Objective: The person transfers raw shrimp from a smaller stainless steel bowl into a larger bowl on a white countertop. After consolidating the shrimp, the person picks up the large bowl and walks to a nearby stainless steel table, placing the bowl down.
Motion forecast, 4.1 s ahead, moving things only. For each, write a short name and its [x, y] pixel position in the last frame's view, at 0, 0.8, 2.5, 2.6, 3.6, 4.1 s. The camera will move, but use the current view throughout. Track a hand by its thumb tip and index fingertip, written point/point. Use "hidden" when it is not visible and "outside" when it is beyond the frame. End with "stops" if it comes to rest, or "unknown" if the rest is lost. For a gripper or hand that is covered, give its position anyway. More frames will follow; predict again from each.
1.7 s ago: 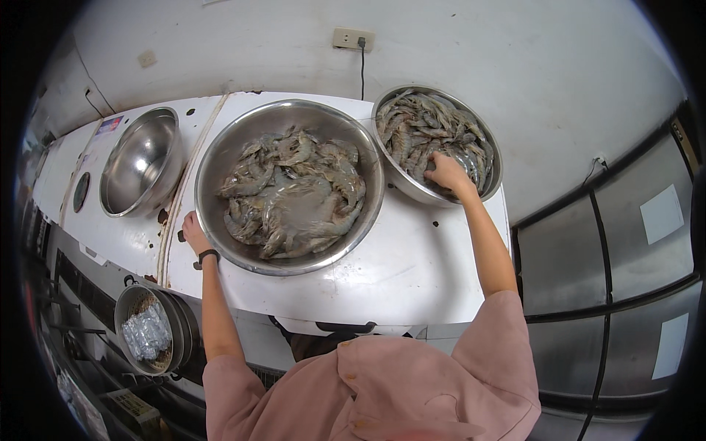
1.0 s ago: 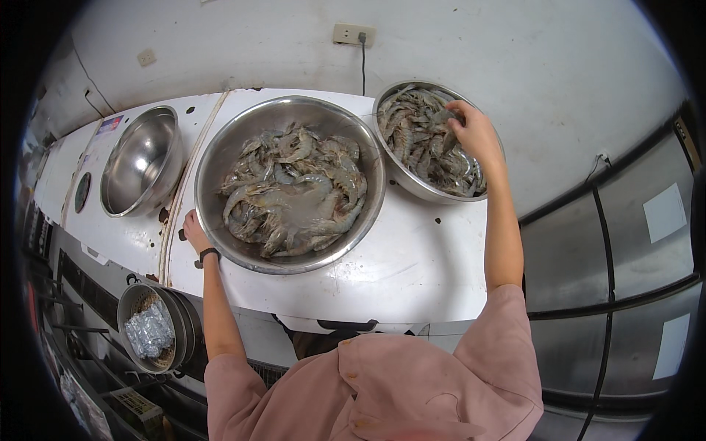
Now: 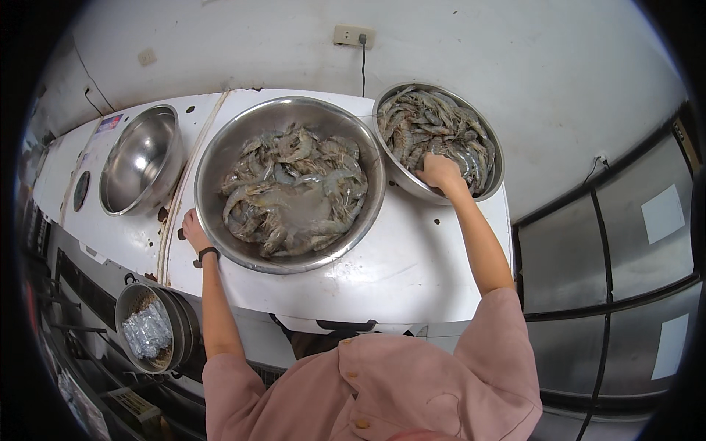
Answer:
right hand: [420, 174]/[431, 165] [421, 166]/[406, 162] [434, 146]/[439, 142] [428, 138]/[431, 135] [455, 122]/[447, 113] [448, 167]/[446, 161]

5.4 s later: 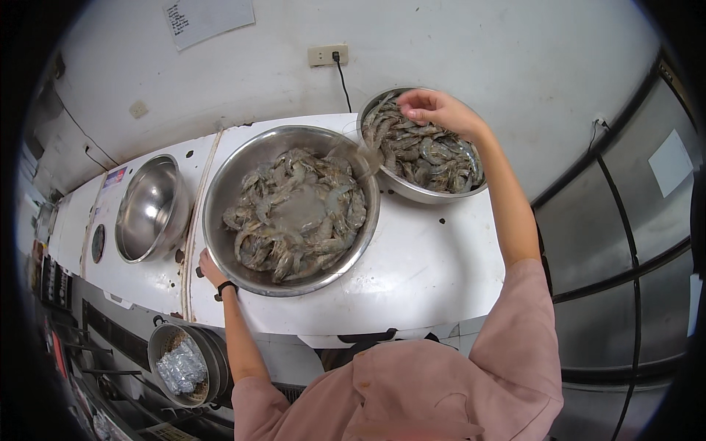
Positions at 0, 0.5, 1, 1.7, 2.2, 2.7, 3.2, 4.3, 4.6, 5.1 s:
right hand: [412, 119]/[406, 111] [423, 144]/[433, 129] [400, 112]/[398, 113] [425, 115]/[422, 111] [423, 132]/[415, 127] [396, 115]/[389, 99] [401, 150]/[404, 142] [394, 112]/[384, 102] [412, 158]/[409, 148] [419, 152]/[422, 142]

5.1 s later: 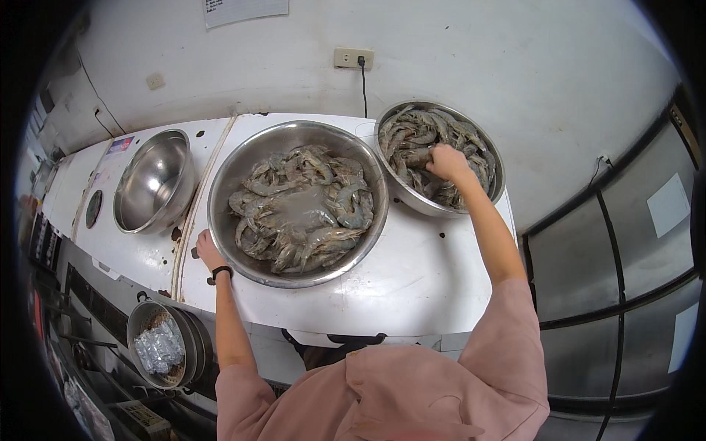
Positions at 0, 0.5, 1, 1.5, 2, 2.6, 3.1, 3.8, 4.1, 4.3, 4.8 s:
right hand: [429, 165]/[433, 156] [442, 184]/[430, 177] [448, 128]/[448, 117] [444, 127]/[446, 116] [432, 147]/[435, 139] [432, 148]/[435, 139] [429, 148]/[432, 139] [434, 149]/[437, 141] [432, 148]/[434, 140] stops

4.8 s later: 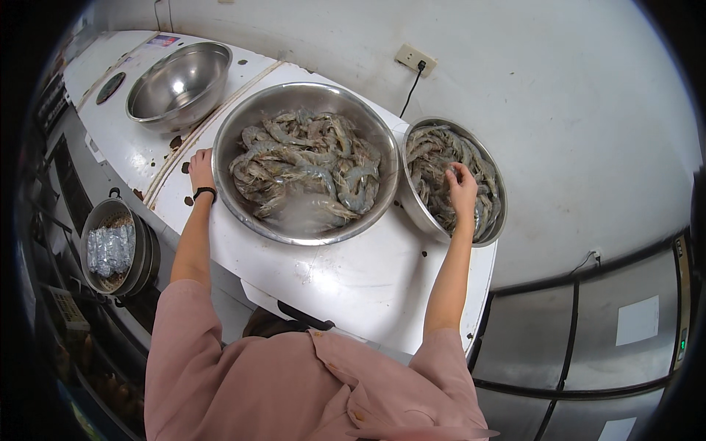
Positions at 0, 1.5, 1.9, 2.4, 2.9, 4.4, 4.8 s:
right hand: [449, 171]/[453, 165] [446, 181]/[445, 169] [437, 161]/[440, 152] [450, 174]/[459, 171] [459, 141]/[455, 132] [461, 116]/[453, 114] [458, 162]/[457, 156]

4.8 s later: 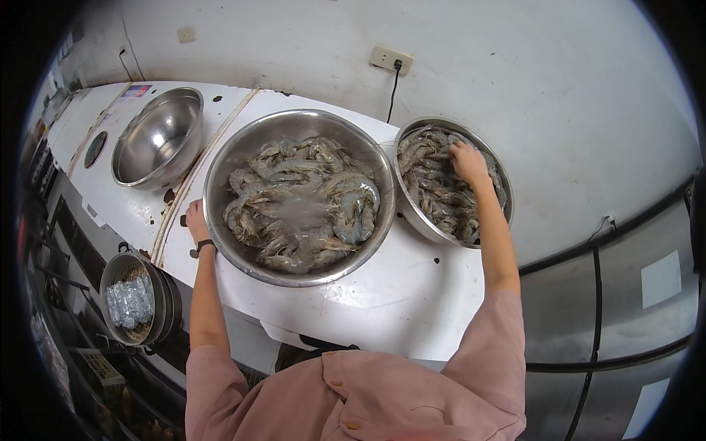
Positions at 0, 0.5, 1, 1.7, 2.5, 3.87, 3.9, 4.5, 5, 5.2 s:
right hand: [455, 159]/[452, 152] [452, 146]/[442, 134] [458, 128]/[456, 114] [441, 140]/[436, 131] [434, 148]/[424, 138] [433, 186]/[433, 176] [433, 186]/[433, 177] [456, 192]/[450, 183] [457, 201]/[454, 188] [456, 181]/[455, 170]

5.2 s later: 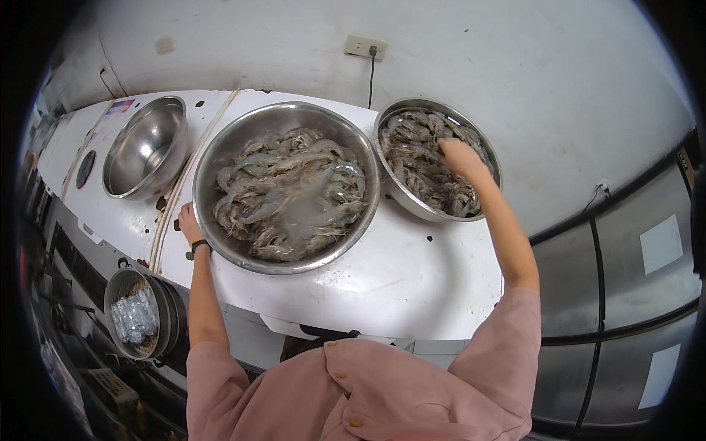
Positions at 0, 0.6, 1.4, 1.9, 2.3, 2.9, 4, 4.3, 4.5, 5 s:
raw grey shrimp: hidden hidden hidden hidden hidden hidden [444, 149] [331, 159] hidden hidden
right hand: [441, 158]/[439, 147] [439, 171]/[430, 160] [396, 174]/[410, 169] [415, 123]/[409, 116] [401, 168]/[402, 156] [414, 167]/[418, 158] [456, 134]/[448, 130] [431, 138]/[423, 122] [445, 201]/[449, 193] [444, 146]/[442, 138]

